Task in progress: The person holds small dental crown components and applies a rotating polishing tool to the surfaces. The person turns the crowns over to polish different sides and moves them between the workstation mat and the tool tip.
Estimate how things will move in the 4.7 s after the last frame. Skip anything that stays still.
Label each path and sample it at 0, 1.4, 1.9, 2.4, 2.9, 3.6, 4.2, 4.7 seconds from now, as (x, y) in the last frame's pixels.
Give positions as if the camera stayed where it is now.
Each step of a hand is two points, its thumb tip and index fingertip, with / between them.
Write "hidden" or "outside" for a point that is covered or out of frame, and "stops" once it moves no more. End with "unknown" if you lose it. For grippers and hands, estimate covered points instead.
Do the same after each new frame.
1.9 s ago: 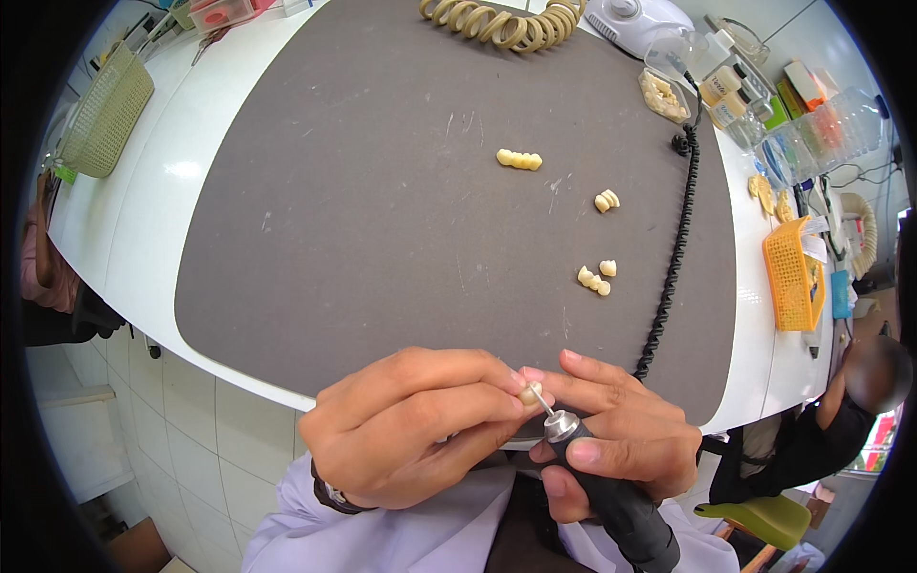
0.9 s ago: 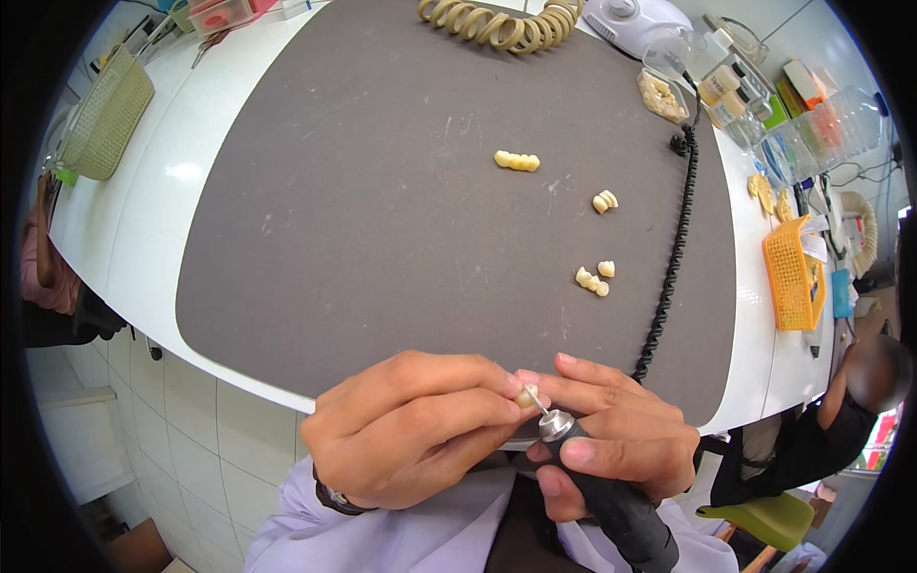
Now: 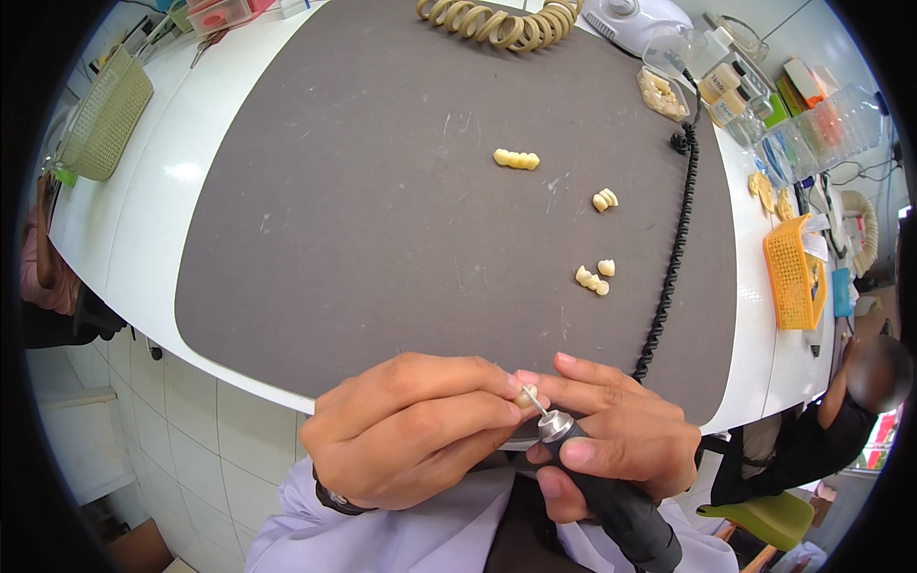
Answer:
black rotary polishing handpiece: (612, 494) (614, 493) (616, 487) (617, 489) (665, 464) (651, 479) (628, 492) (620, 492)
right hand: (530, 464)/(551, 439) (531, 465)/(551, 436) (535, 464)/(561, 429) (534, 459)/(557, 436) (603, 444)/(665, 400) (566, 463)/(632, 431) (546, 474)/(597, 440) (534, 470)/(578, 442)

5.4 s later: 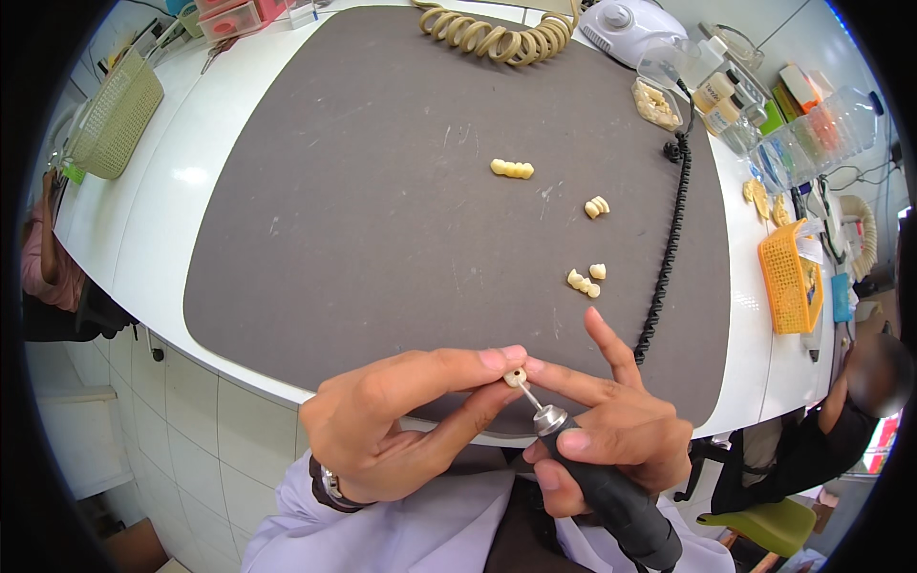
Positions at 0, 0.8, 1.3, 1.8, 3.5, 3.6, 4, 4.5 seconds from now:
black rotary polishing handpiece: (609, 487) (623, 484) (610, 484) (617, 483) (617, 480) (617, 480) (629, 479) (628, 478)
left hand: (493, 385)/(473, 355) (508, 388)/(493, 355) (504, 391)/(501, 366) (504, 381)/(495, 370) (507, 382)/(494, 376) (506, 382)/(493, 377) (504, 383)/(495, 376) (506, 388)/(504, 375)
right hand: (528, 460)/(560, 435) (540, 468)/(585, 436) (527, 463)/(565, 433) (539, 463)/(573, 432) (537, 461)/(571, 428) (538, 462)/(573, 427) (544, 467)/(591, 423) (548, 459)/(588, 423)

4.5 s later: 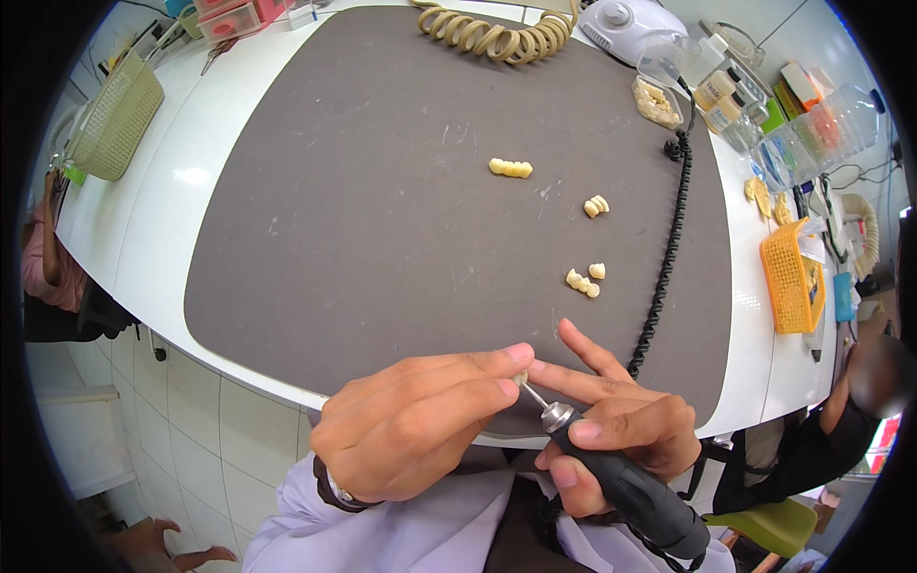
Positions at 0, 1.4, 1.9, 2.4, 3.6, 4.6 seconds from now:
black rotary polishing handpiece: (626, 480) (628, 480) (625, 479) (680, 467) (661, 459) (654, 457)
right hand: (545, 460)/(586, 424) (542, 452)/(585, 434) (537, 453)/(578, 432) (673, 457)/(704, 402) (588, 442)/(605, 411) (577, 444)/(600, 410)

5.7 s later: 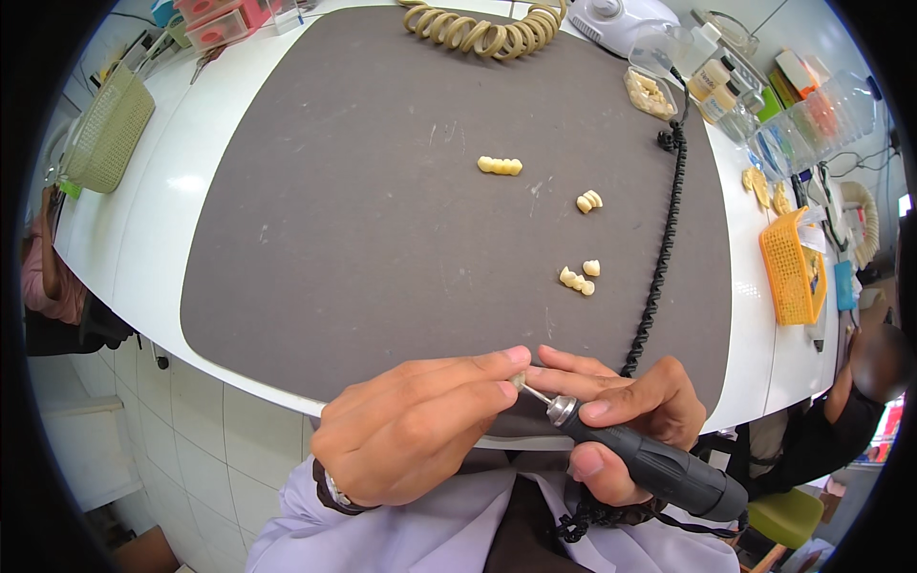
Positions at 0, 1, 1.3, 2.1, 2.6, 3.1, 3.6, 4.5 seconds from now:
black rotary polishing handpiece: (651, 458) (648, 458) (648, 458) (645, 458) (645, 457) (645, 457) (665, 442) (657, 449)
left hand: (501, 384)/(497, 381) (493, 383)/(493, 376) (505, 390)/(496, 367) (503, 394)/(491, 375) (500, 392)/(494, 372) (505, 394)/(493, 374) (500, 387)/(488, 366) (508, 390)/(508, 356)

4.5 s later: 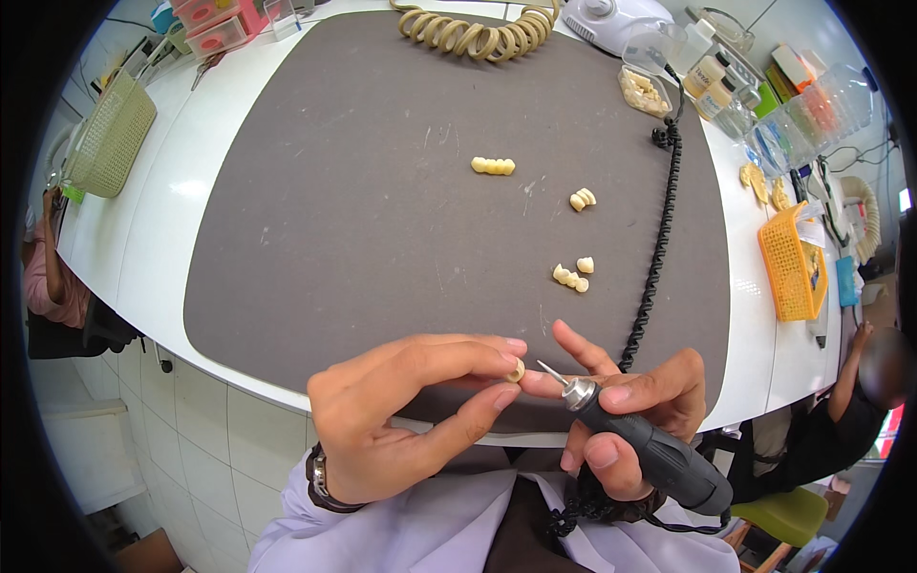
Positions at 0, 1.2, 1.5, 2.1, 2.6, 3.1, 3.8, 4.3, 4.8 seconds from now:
small ivory dental crown: (514, 371) (514, 382) (512, 385) (513, 389) stops
black rotary polishing handpiece: (652, 446) (651, 458) (636, 464) (637, 466) (637, 461) (655, 445) (639, 465) (632, 465) (630, 473)
left hand: (503, 386)/(502, 352) (493, 386)/(492, 353) (498, 397)/(469, 338) (497, 406)/(464, 350) (495, 404)/(462, 353) (502, 404)/(485, 360) (501, 403)/(500, 371) (504, 392)/(494, 368) (509, 405)/(503, 372)
right hand: (596, 437)/(629, 382) (586, 464)/(633, 396) (557, 465)/(602, 409) (554, 466)/(592, 417) (559, 461)/(591, 415) (602, 448)/(637, 384) (558, 474)/(605, 411) (547, 462)/(596, 417) (547, 463)/(584, 429)

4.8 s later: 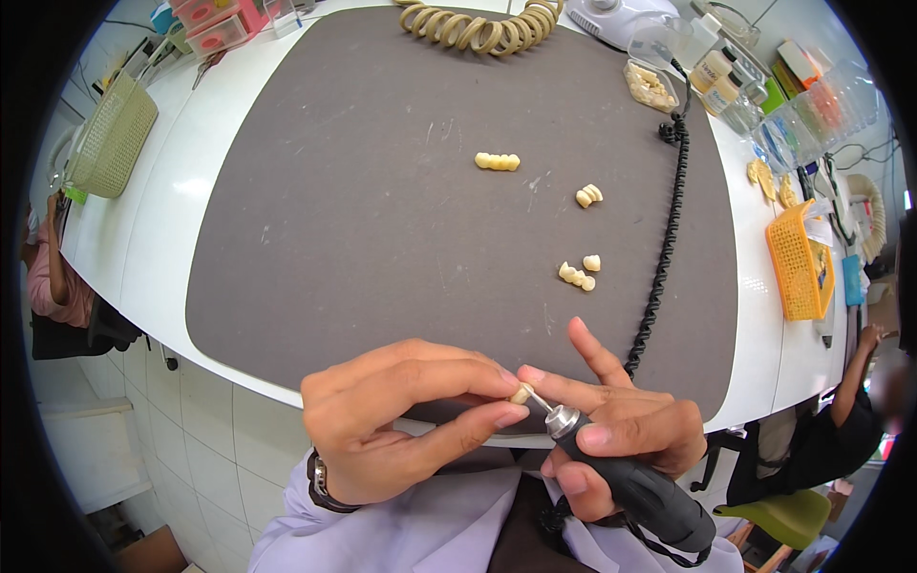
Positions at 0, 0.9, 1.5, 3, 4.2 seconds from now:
small ivory dental crown: (521, 394) (519, 390) (513, 379) hidden (485, 411)
black rotary polishing handpiece: (633, 477) (634, 473) (631, 478) (629, 475) (678, 476)
left hand: (511, 407)/(505, 374) (499, 396)/(485, 378) (498, 384)/(485, 369) (490, 397)/(500, 374) (476, 419)/(471, 384)
right hand: (550, 466)/(588, 432) (556, 466)/(599, 424) (545, 473)/(586, 442) (538, 475)/(585, 431) (620, 477)/(664, 417)

